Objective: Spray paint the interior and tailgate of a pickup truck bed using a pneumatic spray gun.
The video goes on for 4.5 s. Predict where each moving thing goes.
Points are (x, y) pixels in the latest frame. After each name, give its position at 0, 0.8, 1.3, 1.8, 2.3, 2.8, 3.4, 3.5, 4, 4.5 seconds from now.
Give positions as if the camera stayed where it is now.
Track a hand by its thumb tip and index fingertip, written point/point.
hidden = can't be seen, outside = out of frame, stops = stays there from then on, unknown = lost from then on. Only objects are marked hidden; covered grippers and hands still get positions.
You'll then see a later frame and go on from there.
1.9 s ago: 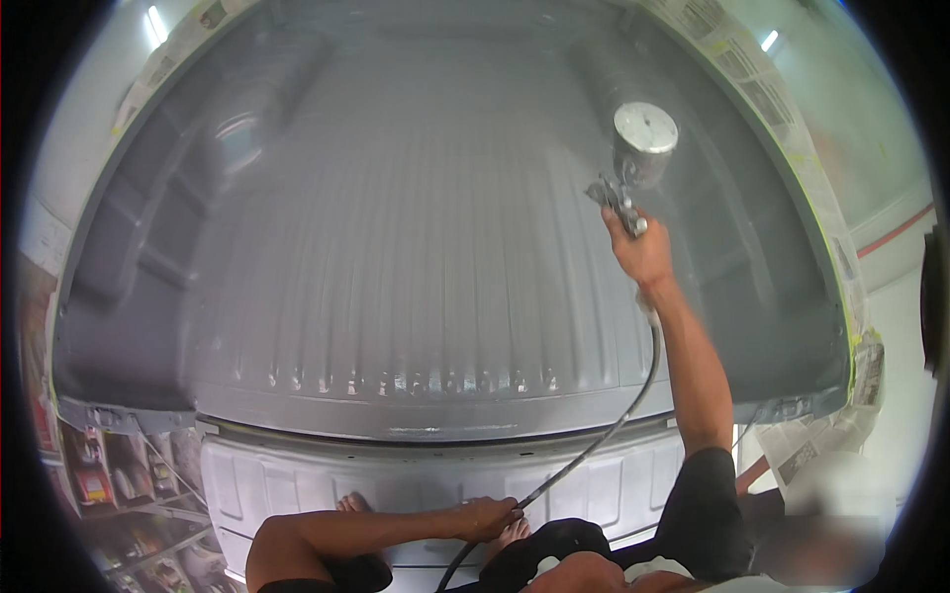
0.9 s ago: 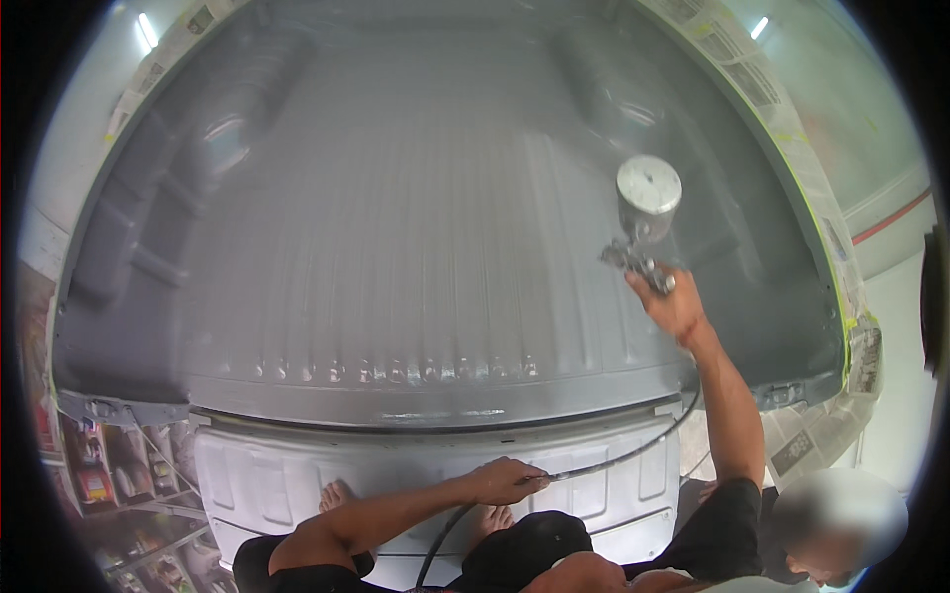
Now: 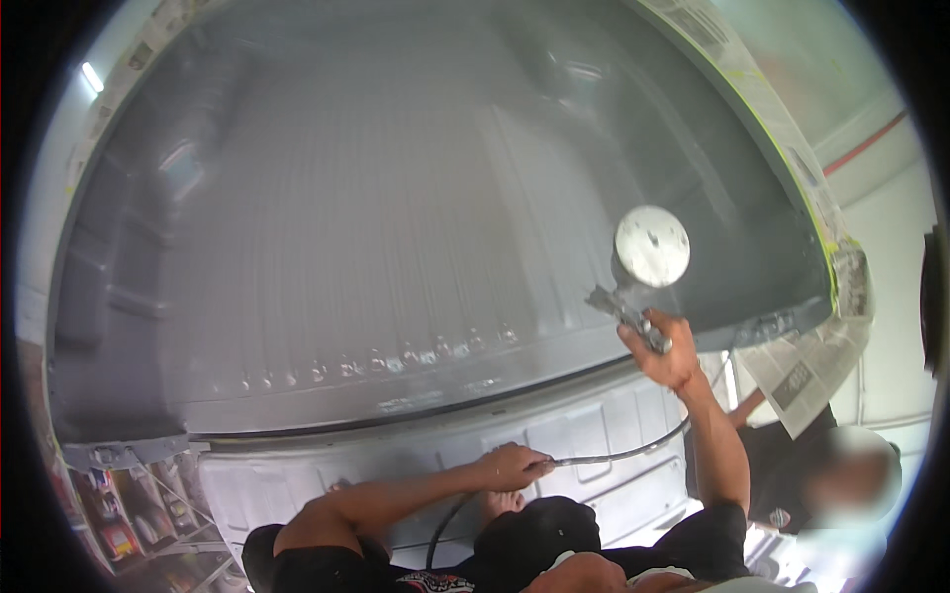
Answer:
silver spray gun with paint cup: (638, 285) (600, 176) (571, 117) (688, 379) (639, 231) (565, 100) (672, 325) (685, 373) (665, 221) (607, 118)
black air hose: (616, 455) (610, 407) (592, 375) (626, 493) (628, 428) (580, 339) (624, 464) (629, 486) (637, 417) (592, 353)
left hand: (550, 469)/(550, 465) (548, 455)/(550, 445) (530, 443)/(533, 433) (565, 480)/(574, 471) (550, 458)/(555, 448) (520, 422)/(521, 405) (566, 469)/(570, 463) (573, 478)/(579, 468) (559, 459)/(562, 449) (524, 437)/(525, 423)
right hand: (624, 331)/(639, 333) (590, 218)/(605, 225) (552, 152)/(568, 161) (666, 420)/(679, 418) (629, 277)/(640, 279) (550, 132)/(567, 140) (651, 363)/(666, 360) (670, 412)/(682, 407) (648, 260)/(656, 263) (582, 146)/(594, 155)

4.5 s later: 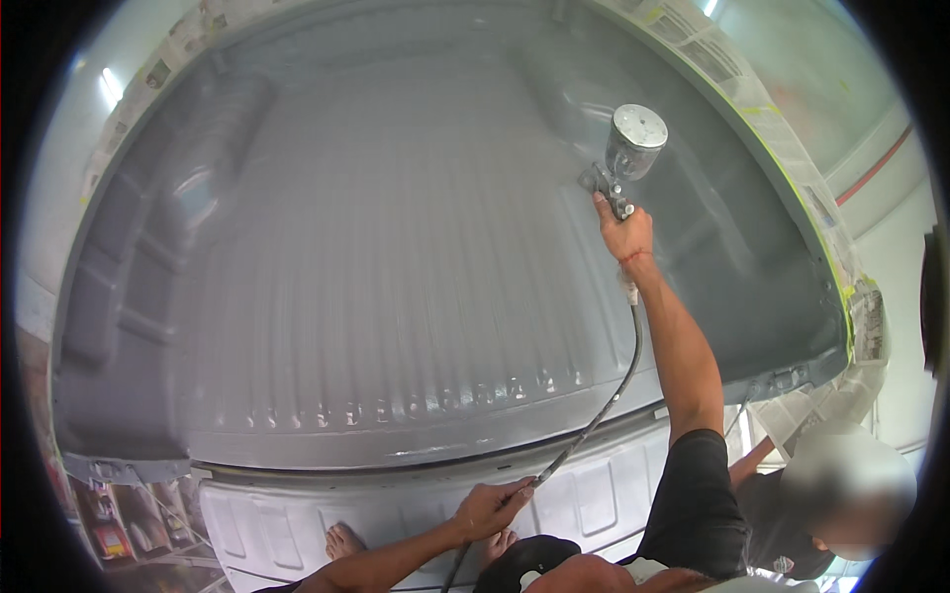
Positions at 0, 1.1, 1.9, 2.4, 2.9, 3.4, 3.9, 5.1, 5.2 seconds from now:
silver spray gun with paint cup: (623, 168) (707, 303) (720, 327) (743, 397) (697, 203) (742, 366) (763, 437) (682, 496) (653, 502)
black air hose: (601, 414) (651, 496) (640, 508) (642, 555) (635, 441) (640, 538) (635, 576) outside outside
left hand: (528, 496)/(530, 481) (561, 522)/(568, 510) (558, 527)/(564, 514) (573, 542)/(580, 533) (553, 512)/(559, 494) (559, 541)/(573, 528) (567, 551)/(578, 540) (536, 568)/(540, 561) (530, 572)/(533, 566)
right hand: (597, 199)/(609, 206) (681, 346)/(692, 344) (686, 365)/(693, 368) (710, 436)/(712, 431) (665, 229)/(668, 249) (704, 396)/(705, 402) (726, 467)/(728, 472) (654, 513)/(647, 518) (623, 524)/(621, 521)

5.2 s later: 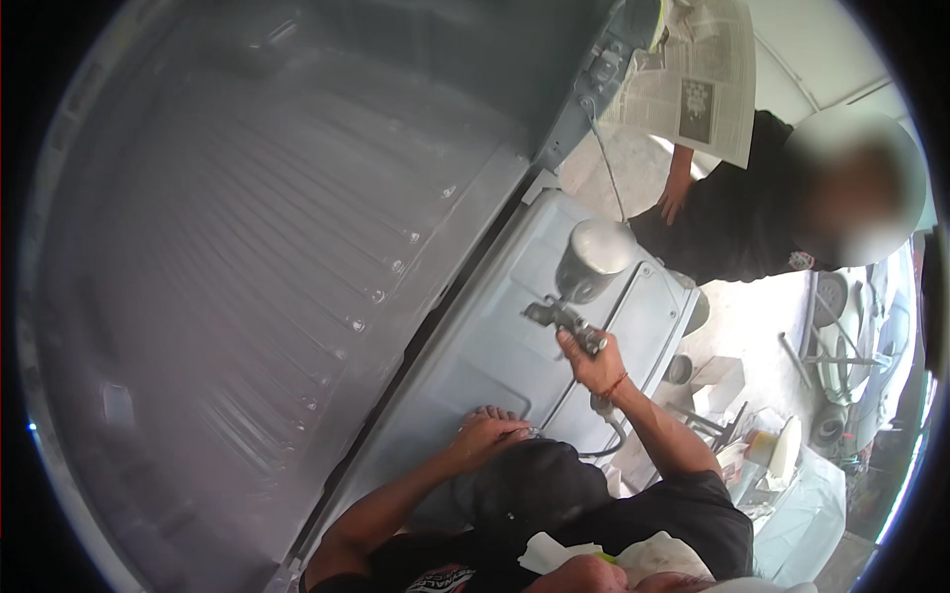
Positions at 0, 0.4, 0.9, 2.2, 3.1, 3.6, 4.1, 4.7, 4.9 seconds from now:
silver spray gun with paint cup: (576, 291) (539, 321) (595, 251) (529, 187) (488, 128) (446, 105) (404, 91) (345, 100) (362, 78)
black air hose: (598, 454) (614, 456) (586, 424) (555, 388) (532, 358) (512, 348) (489, 341) (477, 341) (474, 332)
left hand: (522, 439)/(526, 429) (520, 441)/(524, 433) (522, 423)/(524, 411) (503, 409)/(503, 394) (489, 401)/(490, 386) (479, 395)/(482, 381) (462, 391)/(462, 377) (458, 387)/(456, 374) (456, 388)/(454, 374)
right hand: (559, 336)/(561, 331) (537, 373)/(534, 371) (572, 301)/(580, 307) (503, 232)/(515, 235) (451, 174)/(469, 183) (409, 155)/(430, 164) (369, 137)/(393, 147) (326, 138)/(349, 145) (326, 120)/(348, 129)

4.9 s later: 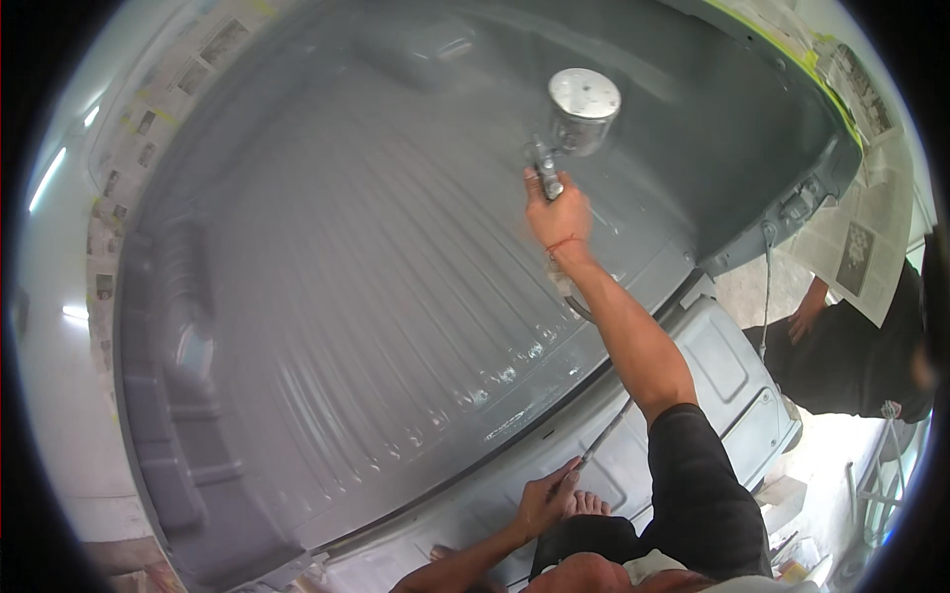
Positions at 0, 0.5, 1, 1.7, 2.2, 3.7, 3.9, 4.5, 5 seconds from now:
silver spray gun with paint cup: (566, 139) (546, 120) (593, 111) (790, 341) (757, 251) (503, 413) (389, 457) (308, 494) (229, 586)
black air hose: (609, 427) (601, 410) (612, 403) (696, 493) (694, 486) (567, 551) (556, 562) (533, 495) outside
left hand: (575, 475)/(574, 459) (563, 468)/(563, 454) (564, 467)/(564, 453) (643, 493)/(647, 480) (634, 494)/(639, 474) (616, 492)/(610, 486) (584, 504)/(581, 493) (423, 573)/(410, 570) (465, 566)/(446, 565)
right hand: (522, 175)/(539, 189) (505, 154)/(521, 171) (554, 132)/(558, 147) (746, 384)/(765, 395) (720, 294)/(737, 297) (526, 467)/(530, 455) (427, 499)/(433, 484) (343, 527)/(350, 513) outside

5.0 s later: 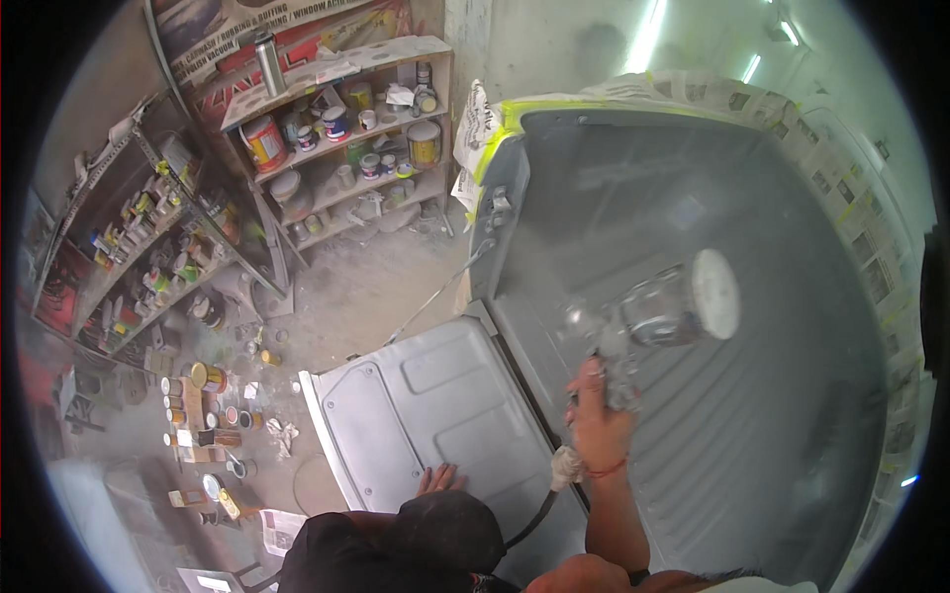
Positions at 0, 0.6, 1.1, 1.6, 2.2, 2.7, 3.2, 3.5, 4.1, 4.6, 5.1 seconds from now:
silver spray gun with paint cup: (641, 325) (570, 348) (615, 408) (606, 404) (571, 464) (648, 490) outside outside outside hidden hidden
black air hose: (531, 523) (501, 515) (513, 516) (495, 543) (430, 559) (478, 574) outside outside outside outside outside
left hand: (465, 501)/(462, 476) (467, 508)/(467, 481) (362, 410)/(335, 380) (370, 413)/(342, 379) (370, 414)/(342, 378) (372, 403)/(343, 368) (380, 383)/(363, 344) (386, 358)/(368, 330) outside outside outside
right hand: (585, 365)/(577, 368) (527, 377)/(528, 380) (587, 418)/(577, 430) (584, 428)/(579, 440) (543, 492)/(537, 495) (640, 497)/(626, 490) outside outside outside unknown

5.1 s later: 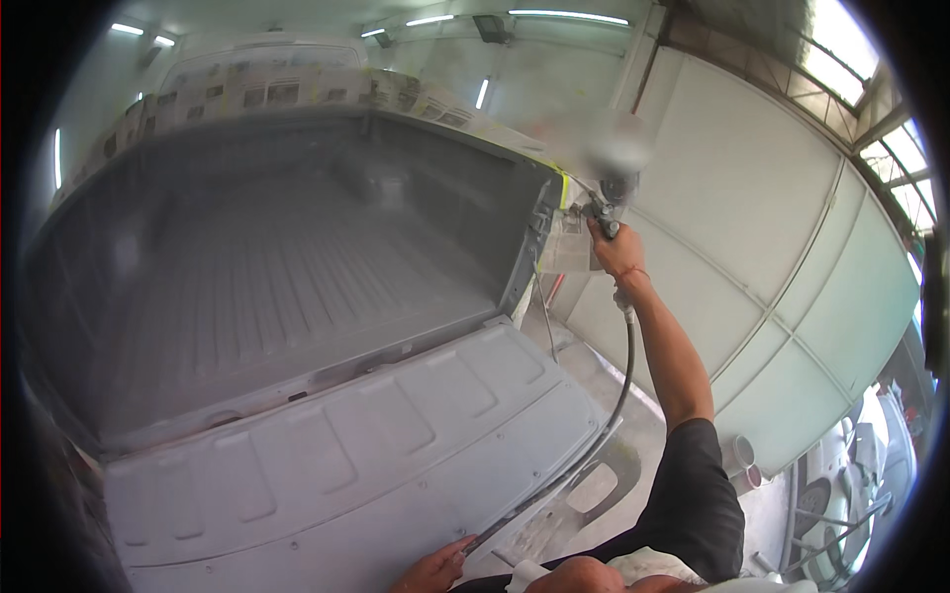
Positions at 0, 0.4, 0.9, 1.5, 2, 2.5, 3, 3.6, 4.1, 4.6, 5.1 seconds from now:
silver spray gun with paint cup: (607, 197) (577, 239) (583, 262) (574, 284) (462, 304) (480, 305) (277, 359) (278, 341) (487, 335) (266, 422) (129, 430)
black air hose: (579, 464) (572, 479) (565, 482) (614, 484) (572, 490) (563, 497) (423, 564) (401, 564) (436, 570) outside hidden
left hand: (467, 550)/(470, 537) (453, 553)/(466, 544) (459, 559)/(466, 549) (514, 558)/(516, 545) (523, 577)/(518, 562) (467, 581)/(470, 565) outside outside outside unknown
right hand: (587, 223)/(600, 238) (561, 267)/(574, 277) (562, 290)/(573, 297) (558, 308)/(569, 326) (456, 336)/(461, 351) (475, 337)/(487, 339) (279, 404)/(295, 405) (280, 392)/(306, 389) (459, 363)/(471, 380) (245, 443)/(262, 464) (122, 458)/(141, 474)

